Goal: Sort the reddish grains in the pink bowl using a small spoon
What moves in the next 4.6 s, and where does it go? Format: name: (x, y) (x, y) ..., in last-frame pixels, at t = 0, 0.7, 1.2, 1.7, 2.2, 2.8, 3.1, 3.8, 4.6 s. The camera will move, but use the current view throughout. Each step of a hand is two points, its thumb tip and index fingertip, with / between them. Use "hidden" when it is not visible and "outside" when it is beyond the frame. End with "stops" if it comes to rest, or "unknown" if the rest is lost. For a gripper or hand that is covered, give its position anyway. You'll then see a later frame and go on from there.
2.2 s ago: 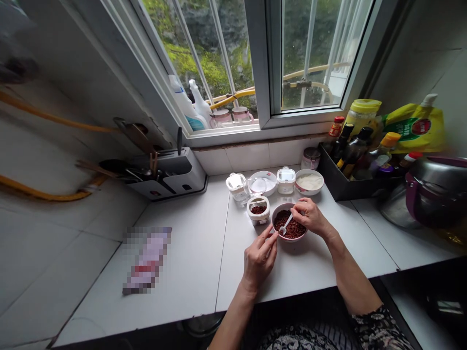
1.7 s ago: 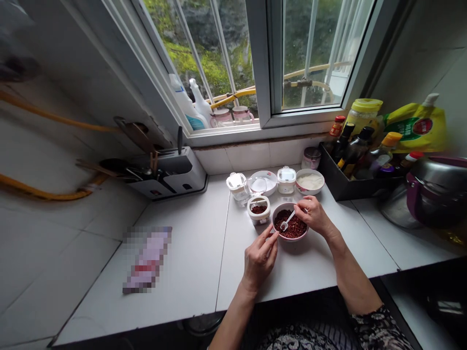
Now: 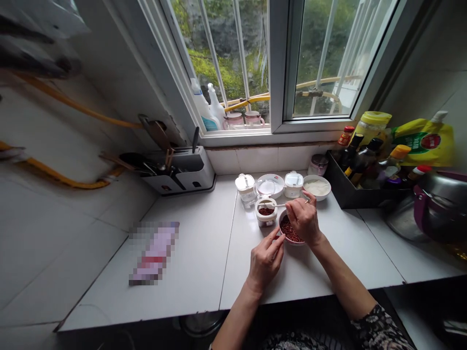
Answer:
small white plastic spoon: (279, 206) (295, 219) (296, 218) (294, 218) (294, 215) (277, 205) (295, 209) (293, 219) (293, 217)
right hand: (286, 204)/(285, 212) (299, 209)/(303, 220) (303, 206)/(307, 218) (301, 207)/(304, 218) (305, 204)/(307, 217) (285, 201)/(284, 211) (305, 200)/(305, 212) (301, 207)/(303, 219) (302, 206)/(305, 219)

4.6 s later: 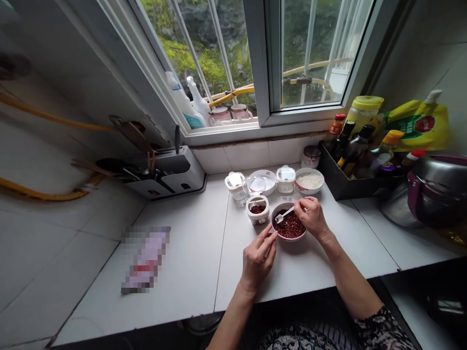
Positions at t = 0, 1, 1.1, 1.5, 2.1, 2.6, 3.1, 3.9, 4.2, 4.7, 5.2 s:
small white plastic spoon: (286, 213) (277, 197) (272, 200) (289, 207) (286, 212) (286, 213) (286, 212) (274, 202) (280, 201) (283, 218) (285, 216)
right hand: (295, 201)/(298, 214) (286, 191)/(286, 202) (279, 196)/(279, 206) (300, 197)/(300, 209) (294, 202)/(295, 214) (294, 203)/(295, 214) (296, 201)/(299, 213) (281, 194)/(281, 204) (292, 196)/(291, 207) (290, 205)/(295, 217) (293, 203)/(297, 215)

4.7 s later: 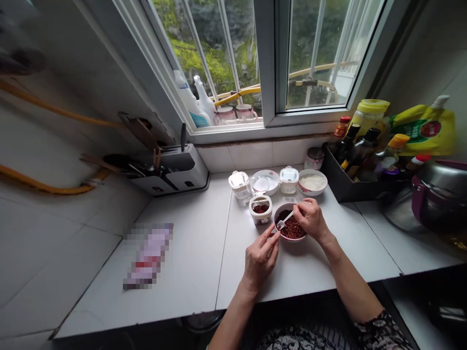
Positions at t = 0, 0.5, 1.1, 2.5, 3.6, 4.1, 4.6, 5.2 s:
small white plastic spoon: (286, 219) (288, 216) (287, 216) (277, 203) (293, 217) (291, 219) (292, 217) (288, 221)
right hand: (293, 206)/(297, 217) (296, 204)/(300, 216) (296, 203)/(299, 216) (286, 200)/(284, 208) (300, 203)/(304, 215) (297, 205)/(302, 217) (299, 203)/(303, 216) (295, 205)/(303, 219)

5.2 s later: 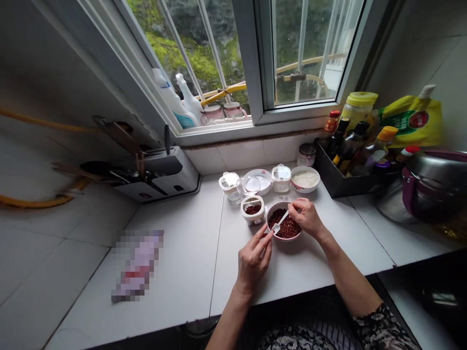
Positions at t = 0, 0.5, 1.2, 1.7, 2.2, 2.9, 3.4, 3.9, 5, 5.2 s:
small white plastic spoon: (282, 220) (283, 213) (269, 194) (280, 197) (287, 217) (281, 215) (279, 216) stops
left hand: (268, 241)/(276, 231) (268, 240)/(275, 231) (268, 238)/(275, 230) (268, 238)/(274, 229) (267, 240)/(274, 230) (268, 239)/(275, 230) (268, 238)/(275, 230) (266, 238)/(274, 230) (271, 251)/(282, 241) (276, 242)/(272, 232)
right hand: (288, 203)/(296, 217) (292, 199)/(295, 212) (282, 184)/(282, 197) (288, 189)/(290, 199) (284, 206)/(291, 214) (282, 202)/(291, 212) (281, 202)/(287, 211) (280, 202)/(286, 211) (283, 198)/(289, 209) (283, 198)/(288, 209)

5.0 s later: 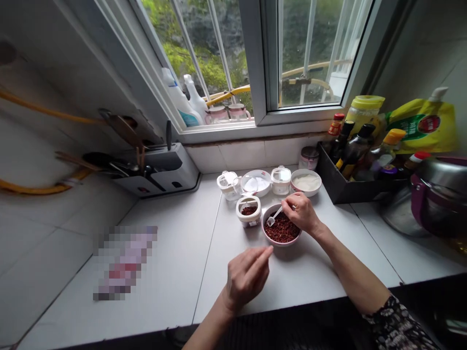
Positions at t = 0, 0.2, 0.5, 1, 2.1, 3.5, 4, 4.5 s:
small white plastic spoon: (276, 215) (276, 215) (275, 216) (274, 217) (273, 219) (273, 203) (275, 216) (276, 215)
left hand: (264, 256)/(277, 246) (270, 247)/(267, 235) (271, 245)/(271, 233) (269, 244)/(268, 237) (269, 249)/(273, 237) stops
right hand: (281, 200)/(287, 213) (281, 200)/(286, 213) (281, 202)/(288, 213) (280, 203)/(287, 215) (280, 202)/(287, 216) (282, 193)/(282, 204) (278, 202)/(284, 214) (281, 200)/(285, 212)

